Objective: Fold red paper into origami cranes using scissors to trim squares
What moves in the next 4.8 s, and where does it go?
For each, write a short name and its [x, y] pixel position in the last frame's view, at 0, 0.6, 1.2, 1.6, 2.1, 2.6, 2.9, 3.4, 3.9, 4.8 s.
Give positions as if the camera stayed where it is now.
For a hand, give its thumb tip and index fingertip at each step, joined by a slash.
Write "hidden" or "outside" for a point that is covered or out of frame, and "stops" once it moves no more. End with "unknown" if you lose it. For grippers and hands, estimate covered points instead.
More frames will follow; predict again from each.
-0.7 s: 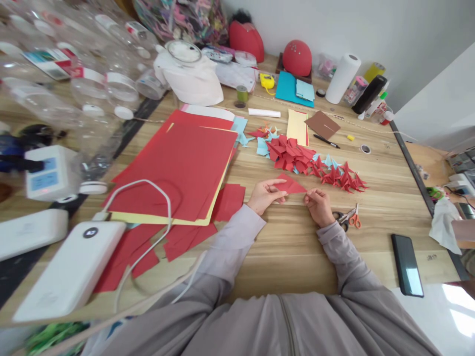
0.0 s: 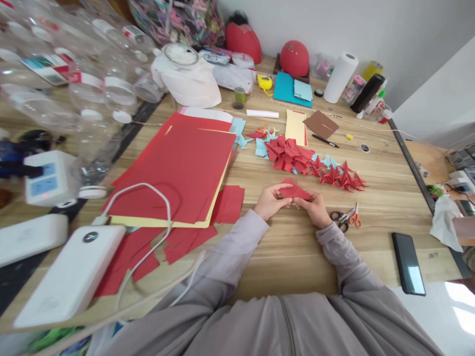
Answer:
small red origami paper: [294, 191] [289, 189] [292, 188] [291, 180] [291, 187] [293, 190] [294, 188] [295, 189] stops
left hand: [295, 200]/[293, 186] [291, 197]/[288, 183] [289, 199]/[289, 183] [294, 194]/[288, 190] [282, 186]/[287, 182] [290, 192]/[286, 178] [292, 193]/[290, 188] [296, 198]/[293, 189] [294, 195]/[292, 185] [291, 191]/[292, 185]
right hand: [294, 199]/[297, 201] [306, 192]/[311, 199] [303, 192]/[307, 200] [298, 196]/[297, 199] [298, 198]/[305, 180] [293, 204]/[290, 198] [296, 198]/[298, 200] [297, 196]/[302, 192] [298, 195]/[299, 198] [300, 194]/[299, 195]

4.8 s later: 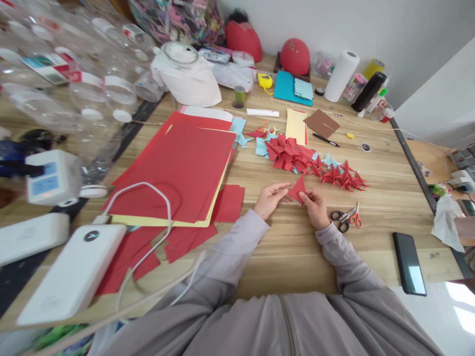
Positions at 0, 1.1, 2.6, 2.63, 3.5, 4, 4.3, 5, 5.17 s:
left hand: [291, 191]/[292, 184] [295, 197]/[292, 203] [292, 195]/[289, 206] [292, 195]/[289, 205] [296, 198]/[288, 211] [295, 196]/[289, 209] [293, 194]/[289, 205] [298, 200]/[296, 199] [298, 202]/[294, 201]
right hand: [300, 193]/[300, 195] [298, 197]/[297, 198] [296, 196]/[302, 201] [297, 195]/[302, 201] [294, 201]/[296, 204] [296, 198]/[309, 202] [305, 193]/[314, 201] [295, 198]/[298, 203] [293, 200]/[297, 204]

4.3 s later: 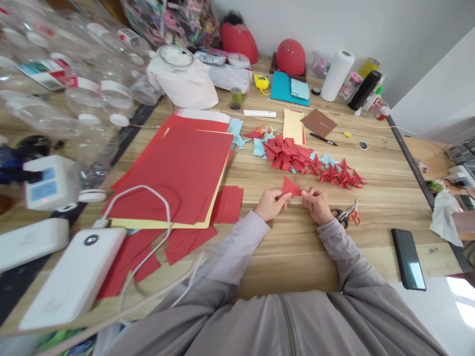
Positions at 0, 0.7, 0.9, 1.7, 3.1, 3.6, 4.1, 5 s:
small red origami paper: [290, 188] [289, 189] [288, 189] [290, 188] [293, 188] [290, 185] [285, 188] [294, 199]
left hand: [292, 193]/[288, 204] [296, 199]/[294, 198] [296, 201]/[293, 201] [295, 199]/[287, 201] [295, 198]/[287, 200] [289, 194]/[281, 197] [287, 188]/[285, 188] [292, 195]/[292, 195]
right hand: [303, 191]/[313, 199] [293, 197]/[296, 202] [292, 199]/[295, 203] [296, 197]/[306, 201] [297, 194]/[307, 200] [306, 188]/[310, 194] [292, 201]/[293, 204] [297, 197]/[297, 196]

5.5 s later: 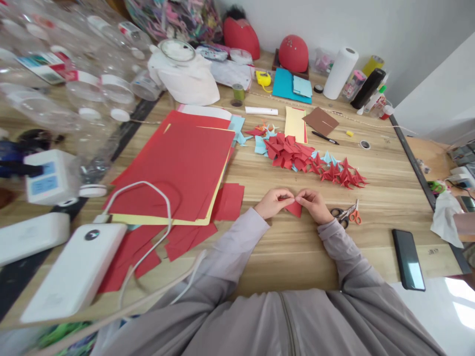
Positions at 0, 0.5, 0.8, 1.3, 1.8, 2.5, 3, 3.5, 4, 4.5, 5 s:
small red origami paper: [295, 208] [295, 209] [292, 208] [291, 208] [292, 208] [292, 201] [287, 202] [292, 204] [290, 208] [292, 204] [292, 192]
left hand: [296, 201]/[294, 203] [296, 201]/[291, 204] [295, 200]/[290, 203] [294, 199]/[293, 202] [295, 200]/[294, 202] [293, 194]/[292, 195] [292, 193]/[287, 199] [293, 196]/[287, 201] [295, 199]/[287, 203] [296, 195]/[281, 201] [290, 185]/[281, 193]
right hand: [295, 198]/[297, 201] [296, 200]/[301, 201] [295, 199]/[299, 199] [296, 198]/[296, 202] [296, 197]/[296, 200] [298, 195]/[298, 199] [291, 204]/[292, 206] [298, 195]/[303, 200] [294, 198]/[300, 202] [301, 192]/[308, 200] [295, 198]/[297, 202]

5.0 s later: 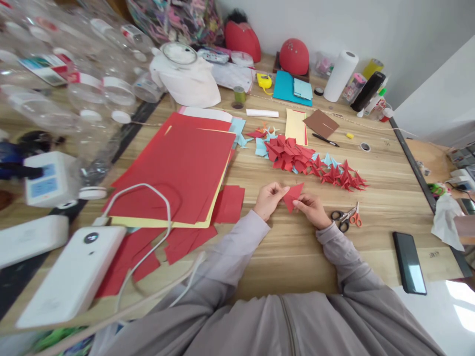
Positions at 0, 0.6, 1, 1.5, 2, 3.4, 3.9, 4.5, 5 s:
small red origami paper: [293, 195] [299, 192] [298, 194] [298, 196] [298, 196] [300, 196] [302, 199] [306, 202] [294, 198]
left hand: [291, 188]/[282, 196] [297, 199]/[295, 190] [300, 205]/[298, 189] [300, 205]/[298, 190] [299, 205]/[297, 190] [297, 206]/[298, 189] [297, 200]/[300, 187] [300, 206]/[306, 197] [294, 194]/[294, 192]
right hand: [296, 200]/[297, 205] [296, 199]/[299, 206] [293, 204]/[299, 208] [297, 200]/[301, 207] [299, 196]/[302, 206] [298, 200]/[299, 196] [301, 201]/[300, 200] [303, 200]/[304, 198] [302, 199]/[301, 190]

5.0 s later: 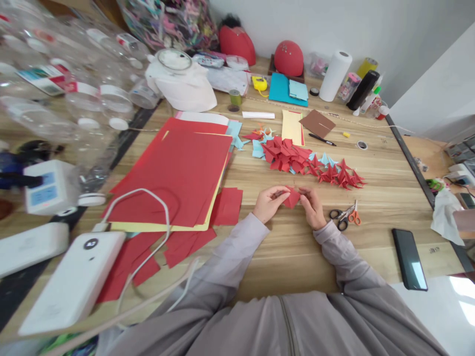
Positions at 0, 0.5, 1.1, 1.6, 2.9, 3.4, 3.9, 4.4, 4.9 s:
left hand: [291, 194]/[291, 192] [292, 196]/[290, 188] [290, 193]/[292, 197] [294, 198]/[291, 196] [295, 203]/[290, 204] [292, 194]/[292, 198] stops
right hand: [300, 199]/[299, 190] [292, 200]/[295, 200] [293, 201]/[293, 203] [291, 202]/[292, 204] [294, 201]/[294, 202] [297, 197]/[299, 199] [296, 198]/[299, 198] [289, 204]/[293, 208] [290, 202]/[293, 206]

